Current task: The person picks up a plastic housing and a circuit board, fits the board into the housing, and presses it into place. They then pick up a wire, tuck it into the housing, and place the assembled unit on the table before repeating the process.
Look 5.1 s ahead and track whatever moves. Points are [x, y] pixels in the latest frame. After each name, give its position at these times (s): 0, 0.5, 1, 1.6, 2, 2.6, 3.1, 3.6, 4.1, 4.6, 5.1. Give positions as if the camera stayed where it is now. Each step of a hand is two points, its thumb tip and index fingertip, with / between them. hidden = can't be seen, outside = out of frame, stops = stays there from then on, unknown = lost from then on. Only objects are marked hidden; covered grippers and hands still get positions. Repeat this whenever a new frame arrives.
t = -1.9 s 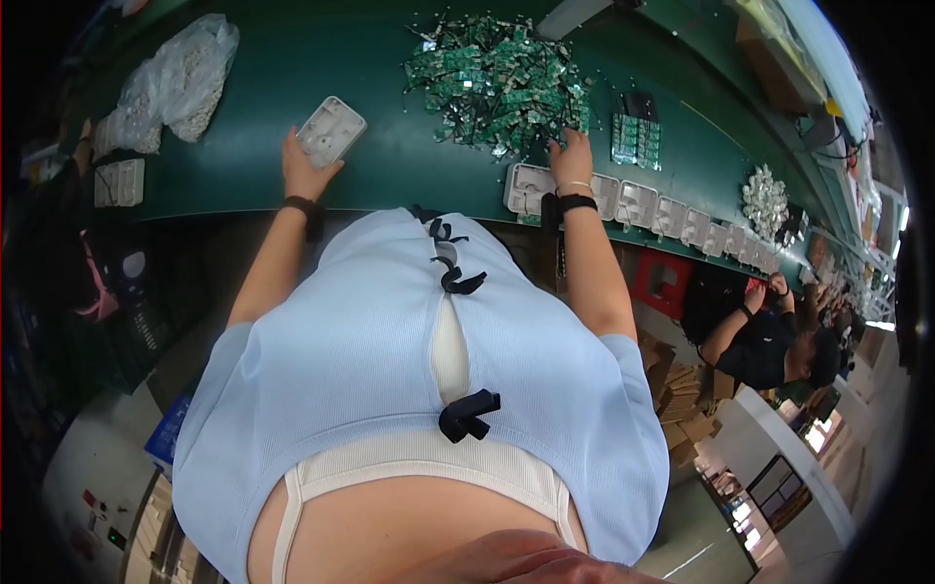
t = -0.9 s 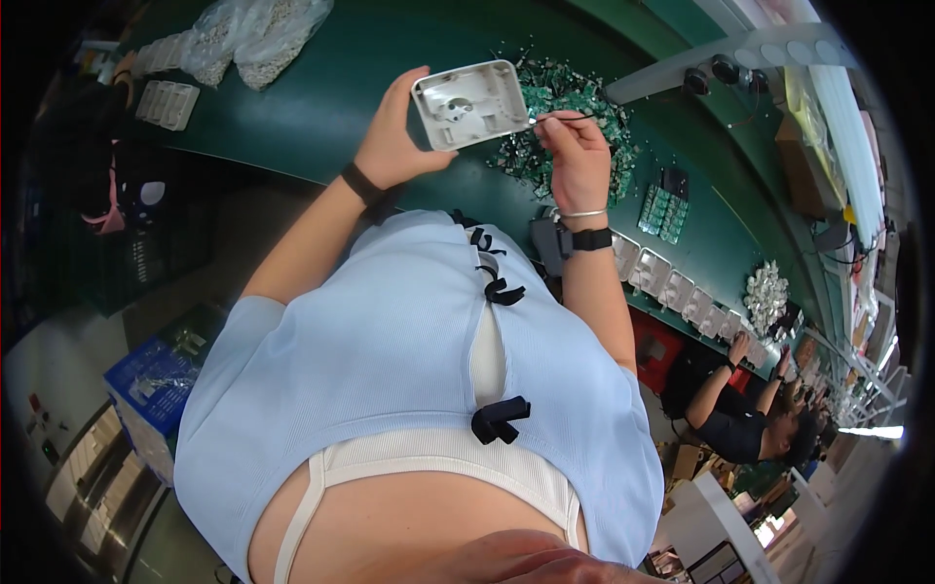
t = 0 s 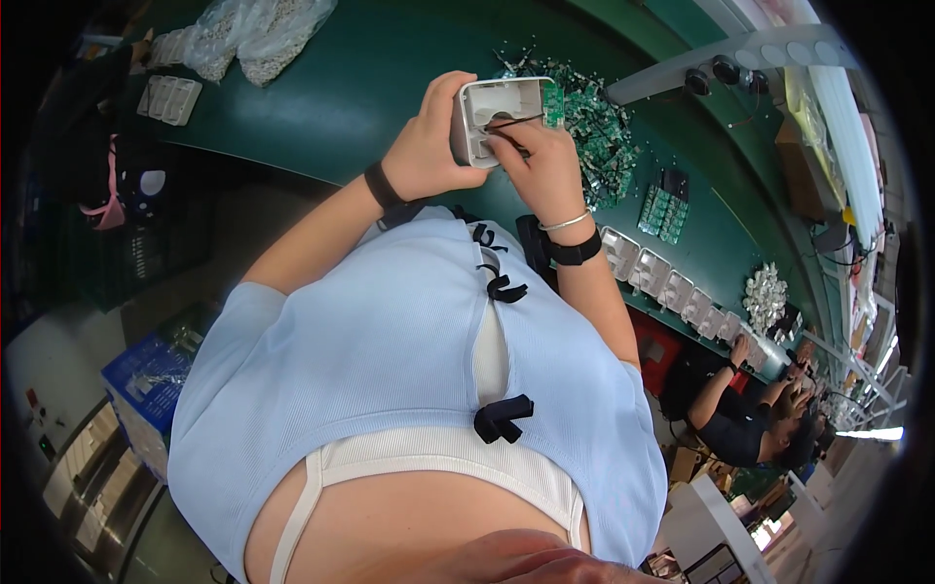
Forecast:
white plastic housing: [504, 121] [494, 129] [485, 130] [458, 161] [470, 175] [478, 188] [512, 208] stops
white plastic housing: hidden hidden hidden hidden hidden [363, 71] [363, 71] [363, 71] [401, 92] [434, 159] [427, 165]
small green circuit board with wire: [552, 104] [536, 122] [498, 177] [458, 201] [473, 209] [497, 232] [517, 252] [517, 252] [517, 252] [517, 252] hidden
small green circuit board with wire: hidden hidden hidden hidden hidden hidden hidden [650, 143] [629, 178] [611, 186] [596, 164]
left hand: [481, 163]/[473, 77] [460, 174]/[464, 85] [459, 168]/[457, 85] [432, 197]/[431, 130] [445, 205]/[448, 148] [404, 191]/[408, 160] [395, 184]/[397, 154] [431, 142]/[417, 113] [414, 124]/[398, 107] [418, 198]/[418, 179] [411, 197]/[408, 149]
right hand: [503, 142]/[501, 132] [549, 135]/[551, 120] [507, 190]/[499, 179] [451, 199]/[451, 189] [469, 208]/[467, 205] [468, 222]/[469, 216] [515, 181]/[524, 163] [649, 155]/[645, 150] [630, 187]/[625, 181] [636, 197]/[634, 192] [613, 172]/[611, 167]

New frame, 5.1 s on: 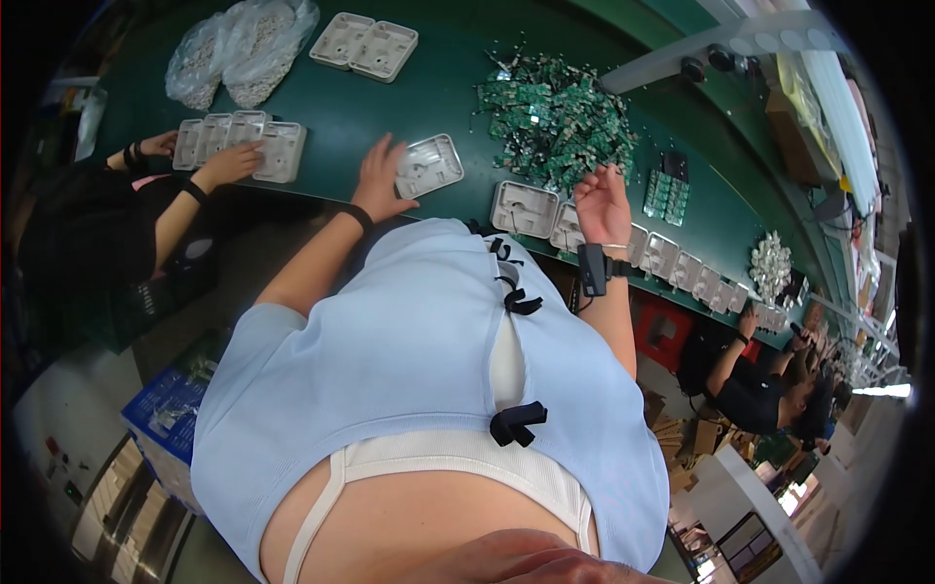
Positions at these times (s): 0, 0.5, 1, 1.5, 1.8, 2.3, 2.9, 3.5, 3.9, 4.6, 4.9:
white plastic housing: [427, 165] [485, 130] [514, 131] [512, 126] [494, 131] [482, 132] [478, 123] [472, 125] [436, 176] [460, 199] [465, 207]
white plastic housing: [279, 152] [279, 152] [279, 152] [279, 152] [279, 152] [279, 152] [279, 152] [279, 152] [279, 152] [448, 120] [420, 147]
small green circuit board with wire: [596, 164] [551, 131] [555, 113] [539, 108] [531, 113] [533, 124] [493, 177] [469, 184] [433, 219] [452, 234] [459, 241]
left hand: [411, 197]/[407, 149] [457, 168]/[447, 86] [486, 168]/[493, 87] [493, 164]/[494, 77] [477, 168]/[482, 84] [461, 169]/[466, 87] [459, 171]/[449, 87] [443, 180]/[444, 99] [405, 205]/[421, 152] [419, 149]/[428, 140] [387, 171]/[393, 164]
right hand: [613, 172]/[611, 167] [558, 151]/[560, 143] [519, 151]/[518, 145] [505, 141]/[506, 131] [535, 134]/[539, 124] [534, 139]/[541, 128] [489, 182]/[486, 165] [465, 179]/[465, 163] [428, 215]/[429, 210] [465, 233]/[463, 228] [577, 209]/[582, 202]

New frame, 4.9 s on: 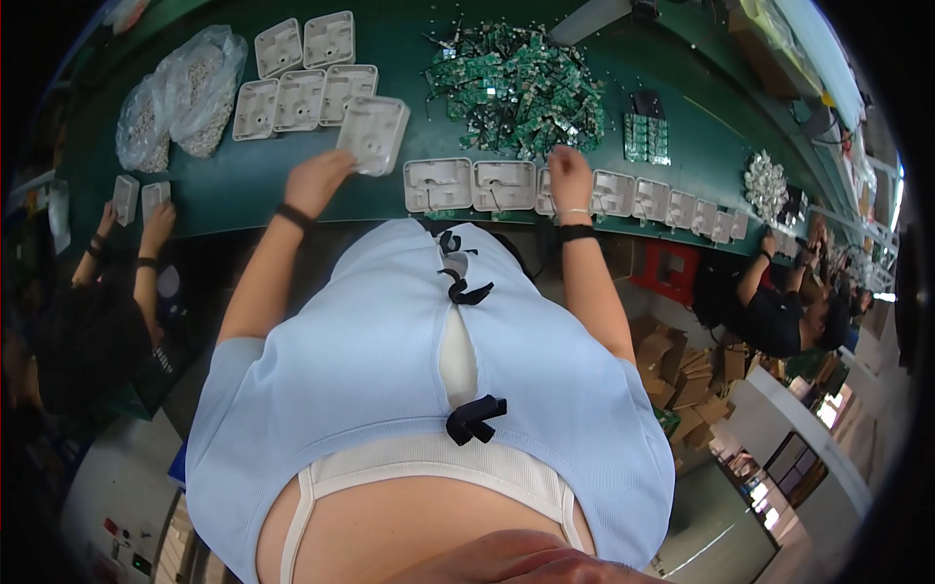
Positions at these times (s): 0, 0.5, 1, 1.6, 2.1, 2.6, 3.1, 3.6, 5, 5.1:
white plastic housing: [373, 134] [352, 187] [348, 187] [408, 126] [433, 140] [434, 139] [430, 138] [430, 134] [368, 186] [368, 185]
small green circuit board with wire: hidden [544, 122] [529, 88] [495, 65] [476, 81] [457, 84] [481, 122] [464, 171] hidden hidden
left hand: [345, 172]/[349, 163] [320, 215]/[331, 206] [355, 218]/[315, 176] [414, 155]/[358, 84] [434, 171]/[393, 88] [437, 175]/[396, 88] [427, 181]/[395, 91] [422, 177]/[387, 91] [323, 171]/[318, 132] [330, 161]/[323, 122]
right hand: [549, 157]/[553, 148] [548, 116]/[549, 109] [549, 93]/[542, 88] [481, 109]/[479, 102] [455, 123]/[455, 116] [457, 135]/[455, 127] [486, 132]/[485, 116] [465, 184]/[463, 168] [358, 221]/[361, 215] [359, 221]/[362, 215]

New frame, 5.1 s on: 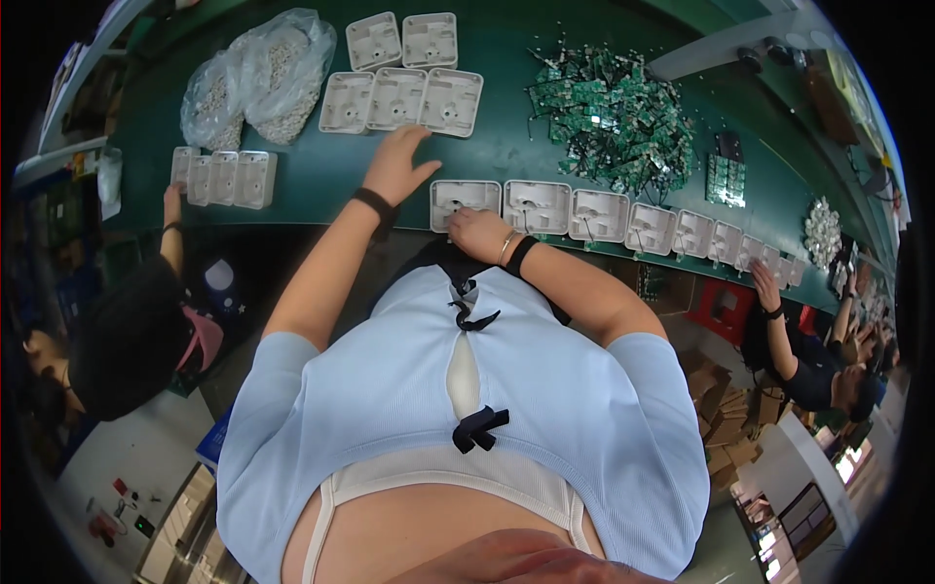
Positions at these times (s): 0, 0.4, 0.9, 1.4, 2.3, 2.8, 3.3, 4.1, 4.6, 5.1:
white plastic housing: [450, 102] [452, 101] [465, 98] [506, 114] [569, 156] [566, 157] [557, 168] [485, 158] [391, 180] [393, 200]
small green circuit board with wire: hidden hidden [642, 106] [669, 105] [602, 111] [562, 111] [577, 139] [518, 196] [418, 218] [386, 233]
left hand: [432, 173]/[429, 132] [471, 139]/[436, 108] [462, 141]/[438, 103] [483, 171]/[457, 102] [535, 208]/[503, 108] [538, 208]/[502, 109] [526, 218]/[500, 118] [490, 214]/[428, 130] [392, 231]/[351, 159] [365, 234]/[360, 195]
right hand: [454, 239]/[457, 234] [513, 195]/[514, 188] [640, 109]/[642, 109] [681, 118]/[676, 112] [563, 161]/[563, 149] [546, 168]/[545, 157] [589, 162]/[599, 141] [520, 214]/[516, 196] [413, 216]/[407, 205] [383, 234]/[381, 228]

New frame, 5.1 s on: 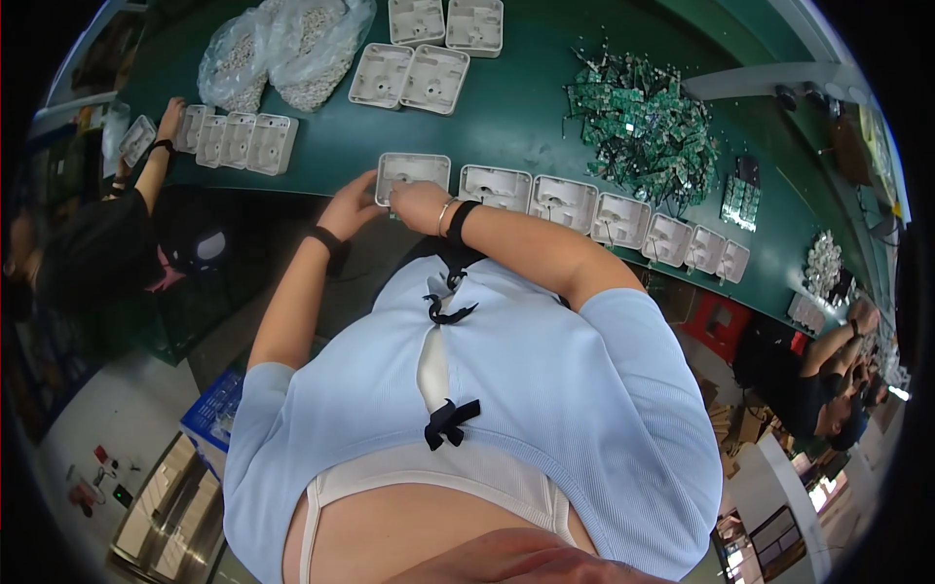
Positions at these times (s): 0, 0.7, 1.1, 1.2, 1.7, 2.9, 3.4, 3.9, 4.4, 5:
white plastic housing: [621, 222] [621, 222] [621, 222] [621, 222] [702, 261] [749, 285] [741, 284] stops
white plastic housing: [562, 204] [562, 204] [562, 204] [562, 204] [648, 238] [723, 270] stops
white plastic housing: [494, 190] [494, 190] [494, 190] [494, 190] [567, 212] [683, 253] [690, 261] stops
white plastic housing: [413, 180] [422, 181] [477, 190] [470, 189] [488, 198] [633, 228] [661, 247] stops
white plastic housing: [668, 239] [668, 239] [701, 247] [700, 247] [715, 259] [766, 295] stops
white plastic housing: [706, 251] [706, 251] [706, 251] [706, 251] [746, 274] [780, 302] stops
white plastic housing: [733, 261] [733, 261] hidden hidden hidden [790, 307] stops
small green circuit board with wire: hidden hidden [653, 266] [653, 266] [673, 278] hidden hidden hidden hidden hidden
small green circuit board with wire: [554, 236] [554, 236] [554, 236] [554, 236] [643, 267] [724, 295] [724, 298] hidden hidden hidden
small green circuit board with wire: [484, 226] [484, 226] [484, 226] [484, 226] [575, 247] [679, 279] stops
small green circuit board with wire: [400, 213] [446, 220] [476, 225] [476, 225] [499, 235] hidden [648, 271] stops
green circuit board panels with wires: [739, 203] [739, 203] [739, 203] [739, 203] [739, 203] [739, 203] [737, 201] [787, 218] [779, 206] [764, 194]
left hand: [380, 211]/[379, 171] [430, 198]/[425, 182] [450, 201]/[431, 197] [443, 200]/[426, 196] [465, 208]/[447, 205] [645, 258]/[641, 247] [676, 235]/[673, 216] [716, 213]/[722, 190] [702, 221]/[722, 195] [682, 216]/[708, 202]
right hand: [399, 213]/[397, 207] [596, 182]/[597, 182] [668, 250]/[706, 255] [668, 250]/[714, 251] [682, 260]/[726, 254] [758, 265]/[768, 265] [729, 206]/[727, 208] [773, 234]/[781, 227] [768, 222]/[772, 214] [762, 195]/[759, 198]

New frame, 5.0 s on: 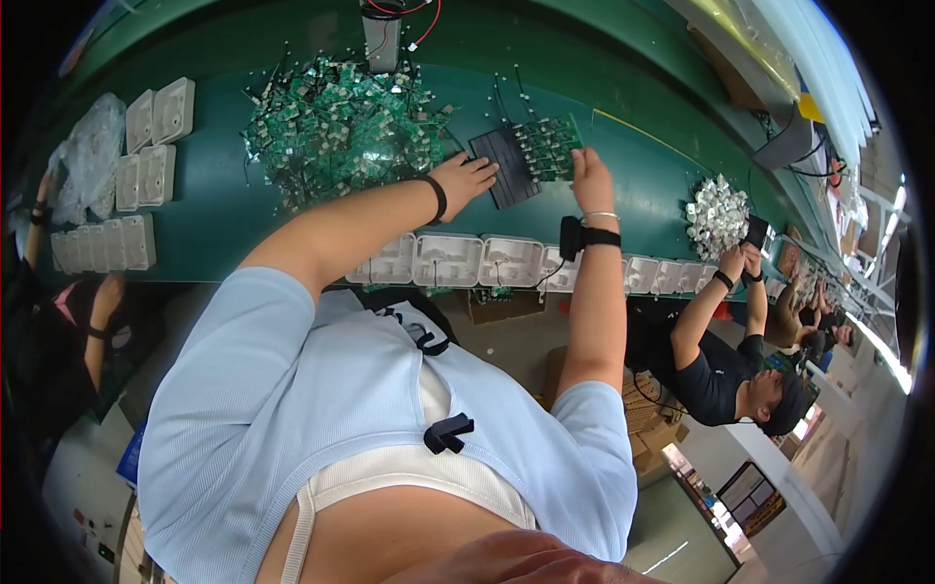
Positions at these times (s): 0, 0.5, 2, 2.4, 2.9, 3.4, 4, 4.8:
green circuit board panels with wires: [548, 149] [601, 157] [552, 185] [540, 175] [541, 159] [585, 166] [447, 170] [393, 130]
left hand: [447, 206]/[490, 179] [480, 215]/[504, 171] [476, 201]/[488, 166] [469, 208]/[490, 170] [449, 202]/[482, 168] [457, 203]/[487, 165] [445, 183]/[451, 157] [391, 144]/[378, 107]
right hand: [572, 149]/[575, 154] [614, 185]/[607, 178] [566, 168]/[580, 171] [548, 156]/[563, 160] [544, 136]/[560, 139] [615, 148]/[619, 153] [477, 121]/[490, 121] [425, 83]/[441, 90]

